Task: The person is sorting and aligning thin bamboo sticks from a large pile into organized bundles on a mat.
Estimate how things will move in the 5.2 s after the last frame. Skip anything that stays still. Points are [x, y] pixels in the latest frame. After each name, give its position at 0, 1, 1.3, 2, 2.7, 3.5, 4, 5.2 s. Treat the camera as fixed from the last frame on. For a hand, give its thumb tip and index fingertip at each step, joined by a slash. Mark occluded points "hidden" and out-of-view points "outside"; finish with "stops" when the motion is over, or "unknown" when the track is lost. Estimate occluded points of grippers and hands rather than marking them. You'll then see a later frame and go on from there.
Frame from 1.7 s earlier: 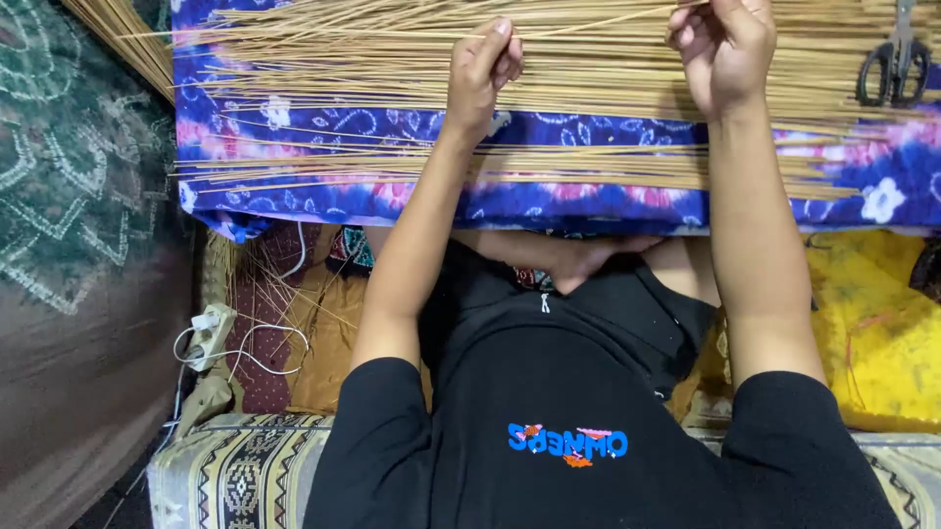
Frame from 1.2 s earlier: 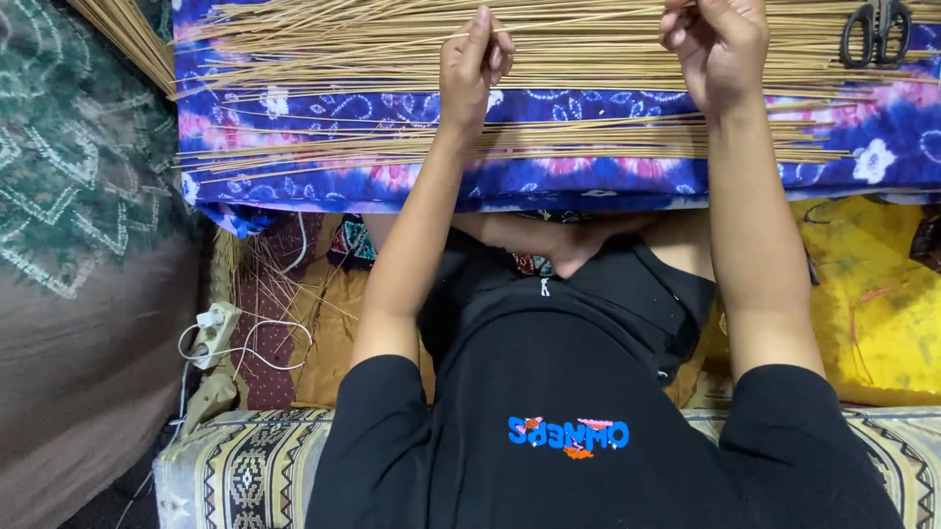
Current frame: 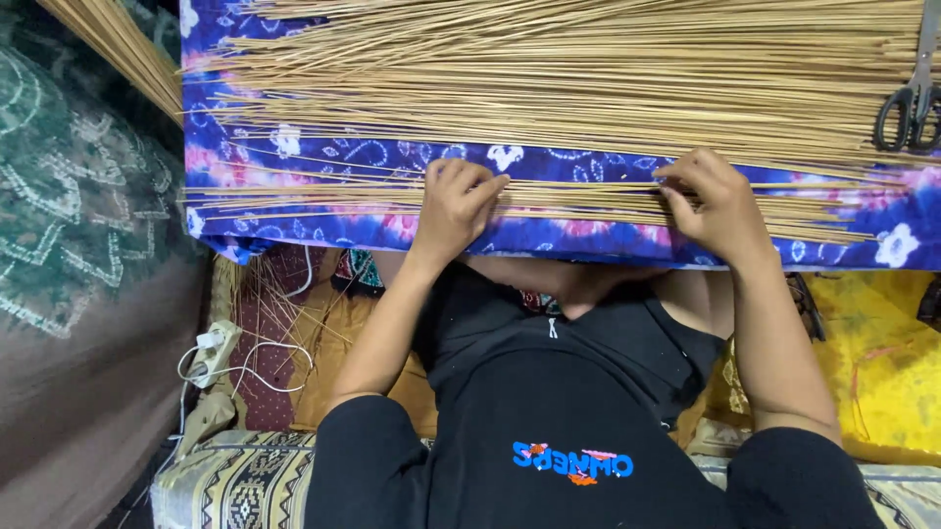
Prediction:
thin bamboo stick: hidden hidden hidden [543, 53] [539, 38] [548, 66] [547, 72] [540, 69]
left hand: [497, 190]/[506, 178] [549, 76]/[544, 74] [546, 75]/[547, 74] [515, 73]/[515, 84] [481, 52]/[497, 53] [502, 63]/[521, 61] [504, 62]/[520, 62] [487, 54]/[492, 84]
right hand: [668, 191]/[660, 175] [616, 81]/[617, 81] [627, 71]/[629, 67] [717, 48]/[706, 52] [672, 54]/[659, 45] [690, 41]/[656, 48] [689, 43]/[660, 53] [691, 44]/[667, 50]

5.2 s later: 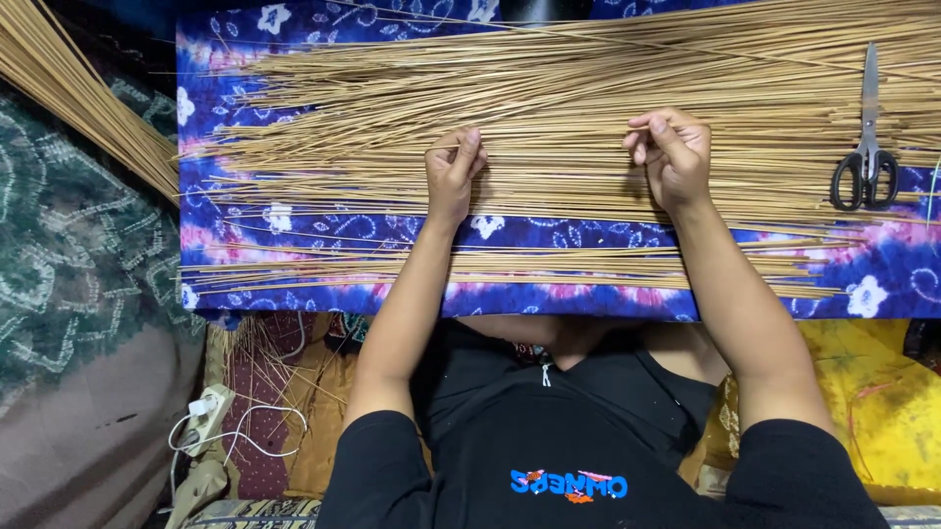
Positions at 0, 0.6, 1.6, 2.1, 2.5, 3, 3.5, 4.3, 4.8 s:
left hand: [473, 129]/[478, 155] [491, 140]/[496, 168] [498, 147]/[502, 155] [478, 142]/[482, 146] [477, 139]/[484, 142] [472, 141]/[484, 137] [446, 132]/[461, 133] [465, 134]/[474, 129] [477, 141]/[491, 137]
right hand: [657, 116]/[637, 120] [643, 128]/[620, 130] [636, 132]/[621, 129] [651, 123]/[642, 119] [677, 112]/[666, 108] [720, 95]/[710, 99] [698, 101]/[681, 102] [693, 99]/[673, 101] [650, 122]/[626, 122]

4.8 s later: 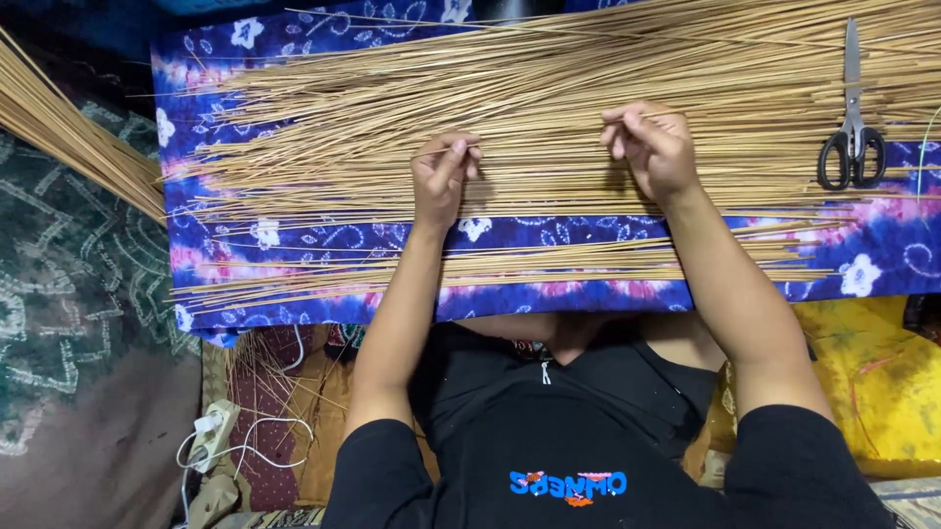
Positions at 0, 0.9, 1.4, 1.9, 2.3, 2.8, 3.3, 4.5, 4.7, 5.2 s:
left hand: [460, 141]/[474, 136] [447, 134]/[453, 128] [451, 134]/[460, 124] [465, 139]/[474, 131] [461, 137]/[468, 128] [462, 139]/[468, 129] [467, 141]/[472, 130] [448, 137]/[460, 135] [443, 134]/[454, 137] [443, 134]/[461, 133]
right hand: [632, 113]/[609, 115] [677, 95]/[657, 96] [675, 90]/[652, 90] [637, 110]/[616, 109] [649, 102]/[622, 104] [664, 93]/[633, 95] [654, 95]/[624, 97] [655, 103]/[638, 100] stops

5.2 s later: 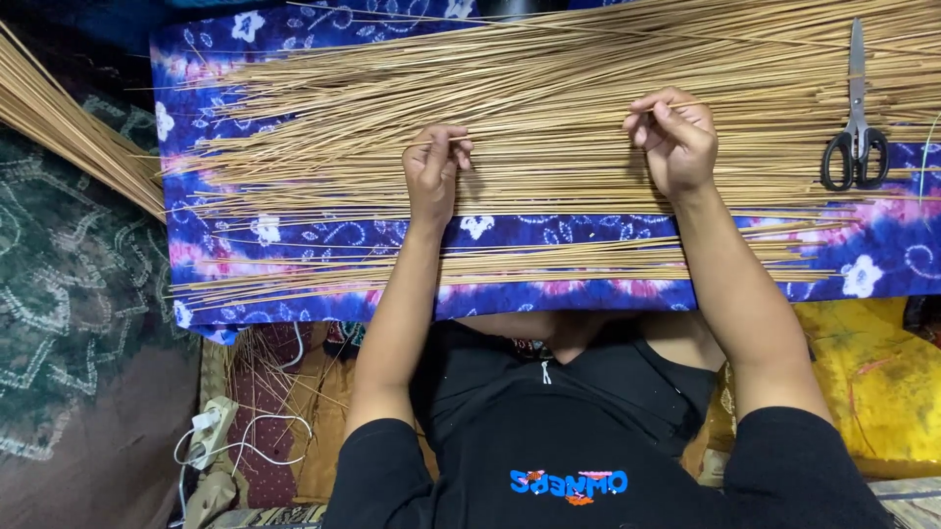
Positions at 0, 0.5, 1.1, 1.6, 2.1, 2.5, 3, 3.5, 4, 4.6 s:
thin bamboo stick: [507, 131] [507, 126] [508, 130] [508, 136] [508, 134] [508, 134] [504, 131] [495, 141] [503, 211] [518, 242]
left hand: [444, 133]/[462, 133] [448, 132]/[457, 133] [440, 128]/[461, 140] [429, 130]/[456, 149] [439, 131]/[461, 140] [436, 132]/[466, 140] [463, 138]/[469, 142] [444, 138]/[454, 142] [452, 212]/[460, 213] [488, 252]/[496, 242]
right hand: [655, 106]/[639, 104] [661, 98]/[647, 96] [647, 106]/[632, 110] [641, 113]/[628, 109] [645, 107]/[633, 102] [640, 109]/[629, 103] [635, 110]/[624, 109] [611, 143]/[599, 147] [669, 212]/[660, 201] [674, 226]/[656, 218]

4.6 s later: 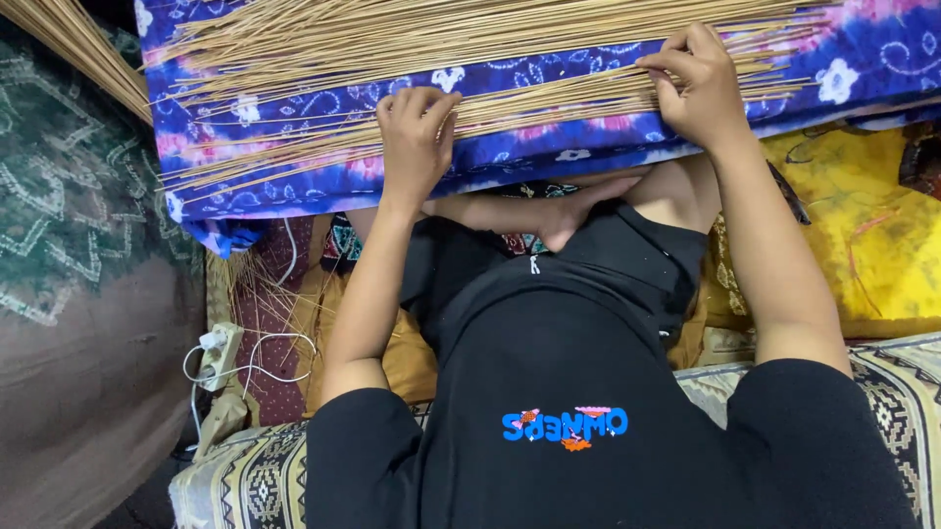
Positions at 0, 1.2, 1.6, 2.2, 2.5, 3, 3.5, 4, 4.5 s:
thin bamboo stick: hidden hidden hidden hidden [508, 35] outside outside outside outside
left hand: [452, 114]/[458, 98] [491, 69]/[493, 62] [497, 57]/[494, 60] [488, 46]/[491, 41] [477, 14]/[482, 10] [452, 34]/[440, 17] outside outside outside
right hand: [660, 73]/[639, 63] [609, 54]/[604, 42] [597, 56]/[594, 50] [605, 35]/[601, 27] [619, 28]/[604, 26] outside outside outside outside

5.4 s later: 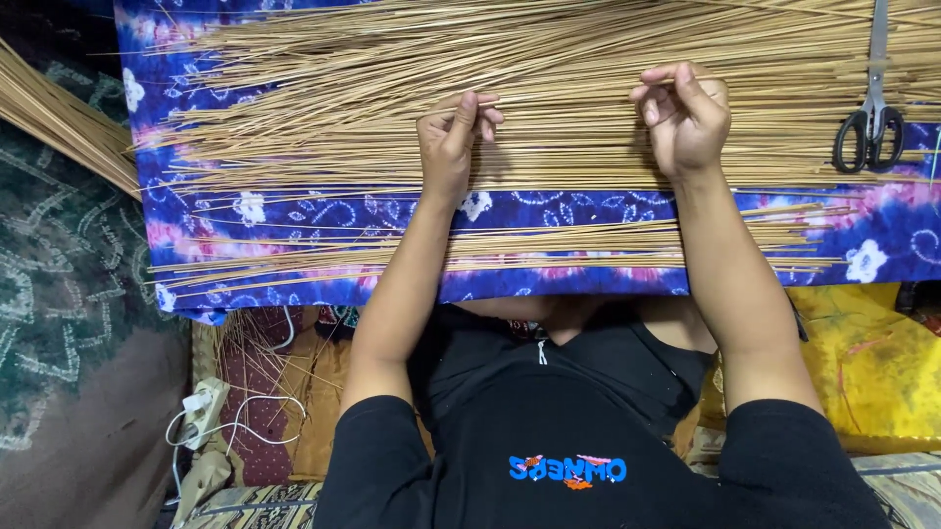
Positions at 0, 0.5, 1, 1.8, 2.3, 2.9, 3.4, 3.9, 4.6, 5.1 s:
thin bamboo stick: [529, 94] [535, 106] [536, 113] [536, 116] [534, 118] [534, 109] [535, 116] stops
left hand: [471, 97]/[495, 98] [496, 110]/[512, 108] [502, 118]/[513, 120] [499, 118]/[507, 130] [503, 118]/[516, 124] [480, 109]/[494, 112] [497, 118]/[509, 119] [500, 121]/[514, 123] [506, 122]/[518, 120] [507, 126]/[519, 127]
right hand: [683, 66]/[654, 75] [644, 87]/[620, 91] [634, 93]/[622, 106] [644, 93]/[618, 103] [649, 91]/[621, 100] [655, 83]/[633, 89] [641, 92]/[616, 101] stops

